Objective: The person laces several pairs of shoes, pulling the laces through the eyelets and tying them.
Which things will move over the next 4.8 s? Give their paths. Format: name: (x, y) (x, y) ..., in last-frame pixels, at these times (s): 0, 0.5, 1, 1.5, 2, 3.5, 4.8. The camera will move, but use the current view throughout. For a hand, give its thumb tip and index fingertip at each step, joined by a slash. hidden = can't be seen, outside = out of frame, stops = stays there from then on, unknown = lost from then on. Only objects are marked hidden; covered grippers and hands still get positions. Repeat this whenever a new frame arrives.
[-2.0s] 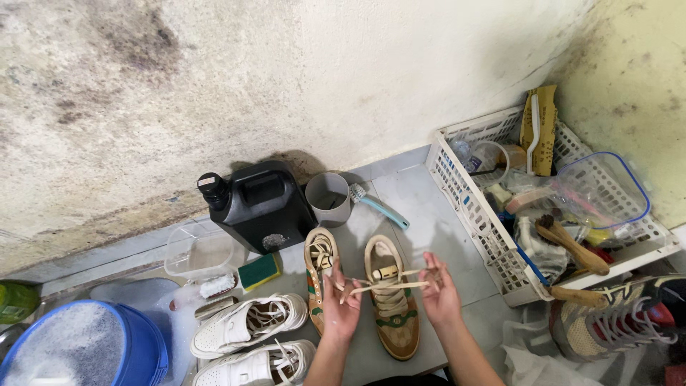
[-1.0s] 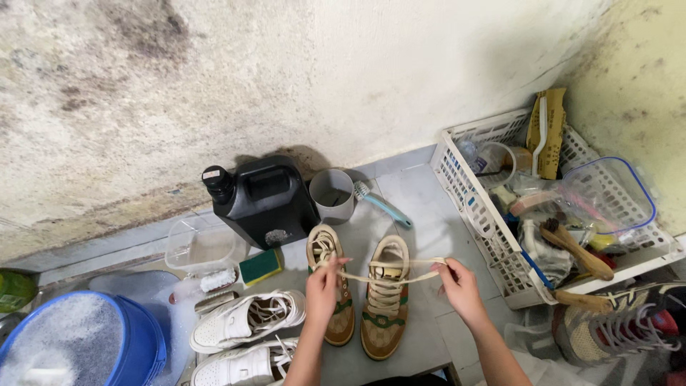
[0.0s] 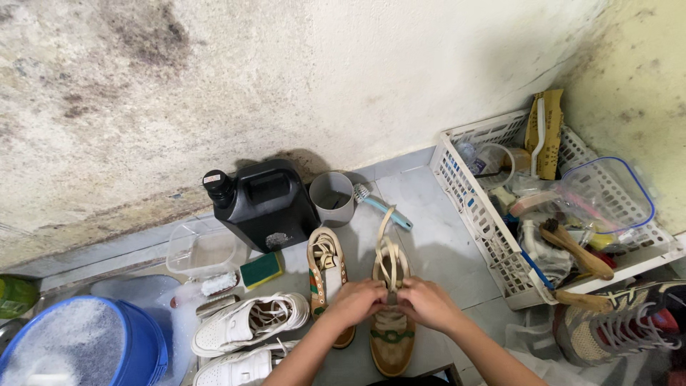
cream shoelace: (391, 287) (394, 293) (395, 312) (389, 305) (388, 295) (392, 292) (386, 311)
left hand: (380, 309)/(381, 302) (389, 322)/(384, 314) (367, 324)/(359, 322) (349, 306)/(348, 315) (313, 299)/(314, 309) (388, 313)/(382, 305) (328, 309)/(323, 316)
right hand: (401, 311)/(402, 307) (400, 328)/(402, 320) (415, 321)/(419, 314) (418, 289)/(421, 293) (436, 279)/(441, 280) (401, 319)/(402, 308) (438, 303)/(443, 314)

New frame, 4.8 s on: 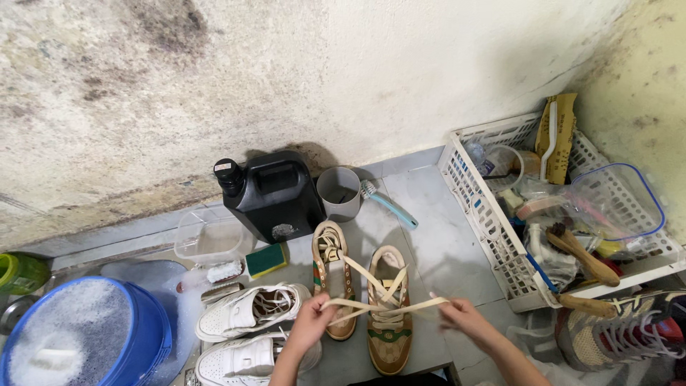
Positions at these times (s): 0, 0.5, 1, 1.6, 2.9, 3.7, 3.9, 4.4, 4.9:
tan sneaker with green trim: (389, 311) (389, 311) (389, 311) (390, 311) (397, 316) (387, 253) (384, 262) (398, 269) (398, 269)
cream shoelace: (388, 309) (390, 312) (393, 317) (390, 314) (397, 328) (385, 256) (384, 266) (391, 274) (396, 275)
left hand: (331, 304)/(326, 311) (319, 309)/(307, 321) (320, 302)/(315, 310) (377, 325)/(381, 312) (390, 346)/(380, 345) (358, 257)/(350, 258) (358, 261)/(352, 264) (347, 269)/(342, 273) (324, 252)/(321, 258)
right hand: (440, 304)/(446, 315) (462, 310)/(480, 314) (469, 305)/(478, 314) (399, 325)/(398, 316) (404, 345)/(413, 339) (410, 262)/(420, 266) (416, 265)/(424, 267) (433, 270)/(441, 274) (460, 267)/(479, 279)

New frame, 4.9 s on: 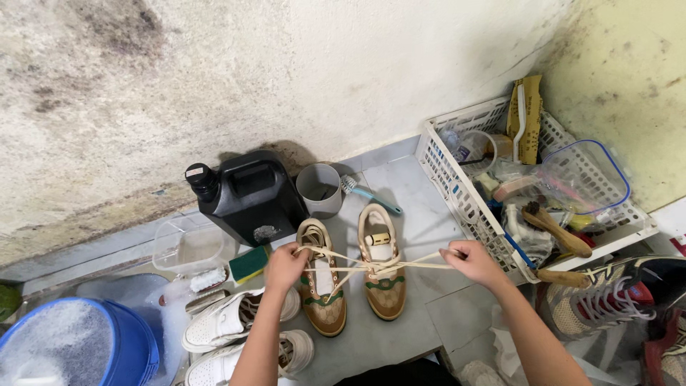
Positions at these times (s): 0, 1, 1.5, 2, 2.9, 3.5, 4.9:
tan sneaker with green trim: (382, 263) (382, 263) (382, 263) (384, 261) (370, 256) (366, 263) (360, 279)
cream shoelace: (381, 267) (419, 269) (412, 269) (358, 261) (183, 256) (295, 284) (299, 265)
left hand: (308, 251)/(305, 257) (283, 235)/(289, 235) (323, 242)/(321, 234) (386, 283)/(378, 266) outside (272, 246)/(271, 242) (373, 225)/(375, 230)
right hand: (441, 254)/(460, 264) (486, 262)/(494, 273) (486, 250)/(493, 228) (388, 242)/(390, 228) (391, 241)/(388, 236) (372, 277)/(386, 282) (374, 255)/(368, 237)

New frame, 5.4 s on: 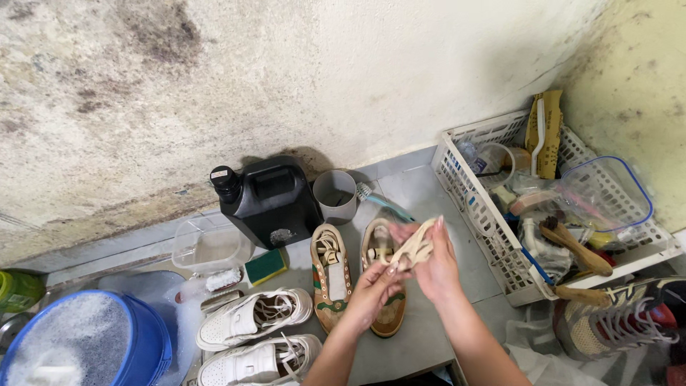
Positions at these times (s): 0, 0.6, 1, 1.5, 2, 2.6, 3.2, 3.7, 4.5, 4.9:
tan sneaker with green trim: (385, 280) (387, 277) (388, 282) (391, 280) (387, 278) (369, 272) (368, 267) (364, 264) (356, 280) (356, 280)
tan sneaker with green trim: (332, 281) (332, 281) (332, 281) (332, 281) (332, 281) (332, 281) (337, 278) (321, 290) stops
cream shoelace: (413, 247) (387, 223) (382, 241) (343, 243) stops
left hand: (392, 272)/(399, 259) (387, 265)/(384, 256) (387, 274)/(383, 265) (407, 284)/(386, 260) (377, 260)/(363, 258) (362, 265)/(359, 258) (324, 279)/(321, 260) (306, 320)/(293, 290) (282, 329)/(283, 296) (295, 320)/(280, 292)
right hand: (442, 227)/(418, 233) (414, 185)/(408, 200) (385, 257)/(389, 257) (398, 241)/(393, 237) (411, 256)/(411, 239) (378, 262)/(383, 246) (380, 248)/(383, 236) (340, 273)/(356, 260) (341, 291)/(341, 281) (403, 229)/(404, 205)

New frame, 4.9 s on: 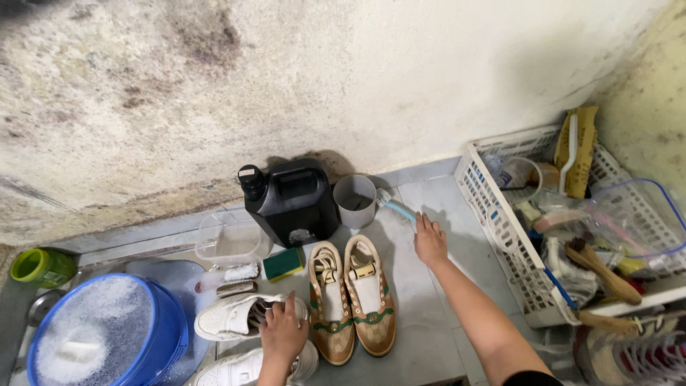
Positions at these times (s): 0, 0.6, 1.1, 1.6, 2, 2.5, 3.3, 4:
light blue handled brush: (402, 210) (405, 189) (365, 186) (369, 177) stops
green and yellow sponge: (284, 264) (284, 264) (295, 259) (294, 262) (273, 251) (251, 227) stops
small white scrub brush: (241, 272) (241, 272) (241, 272) (241, 272) (241, 272) (241, 272) (250, 262) (235, 233)
left hand: (304, 321)/(290, 292) (351, 247)/(347, 234) (300, 257)/(292, 245) (282, 263)/(280, 250) (262, 268)/(248, 238) (200, 247)/(183, 240) (239, 266)/(238, 255) (202, 267)/(200, 255)
right hand: (417, 237)/(419, 214) (415, 190)/(421, 187) (367, 185)/(376, 162) (369, 211)/(377, 186) (346, 238)/(346, 222) (260, 278)/(253, 265) (256, 269)/(255, 251) (237, 231)/(237, 219)

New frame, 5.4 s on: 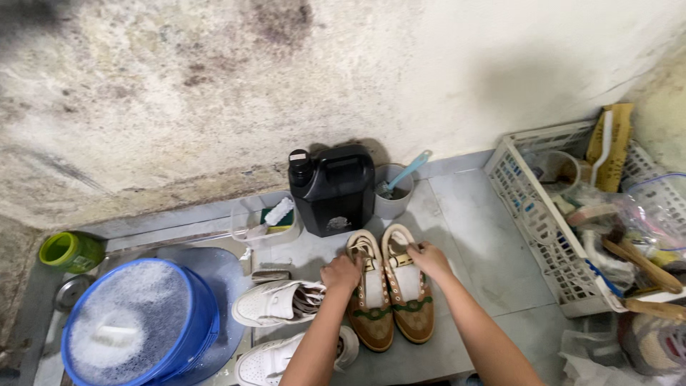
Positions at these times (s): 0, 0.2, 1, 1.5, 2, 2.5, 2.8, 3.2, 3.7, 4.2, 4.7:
tan sneaker with green trim: (407, 284) (411, 285) (667, 286) stops
tan sneaker with green trim: (370, 289) (374, 292) (644, 299) stops
gray and black running shoe: (659, 345) (659, 345) (659, 345) (442, 227) (447, 231) (482, 239) (457, 263) (454, 277) (471, 286) (473, 288) (476, 304)
gray and black running shoe: hidden hidden (594, 236) (507, 236) (511, 232) (593, 252) (535, 260) (498, 258) (531, 270) (537, 266) (537, 266)
left hand: (360, 255)/(346, 265) (358, 254)/(344, 263) (452, 275)/(449, 261) (479, 233)/(468, 207) (485, 221)/(477, 215) (541, 253)/(538, 242) (502, 259)/(495, 254) (479, 267)/(469, 249) (472, 283)/(468, 256) (476, 278)/(470, 278) (463, 286)/(463, 292)
right hand: (408, 247)/(417, 248) (409, 242)/(411, 246) (511, 259)/(501, 248) (520, 221)/(526, 223) (503, 228)/(527, 214) (581, 259)/(628, 230) (527, 257)/(554, 232) (500, 261)/(506, 238) (537, 275)/(541, 262) (505, 284)/(513, 278) (511, 306)/(523, 302)

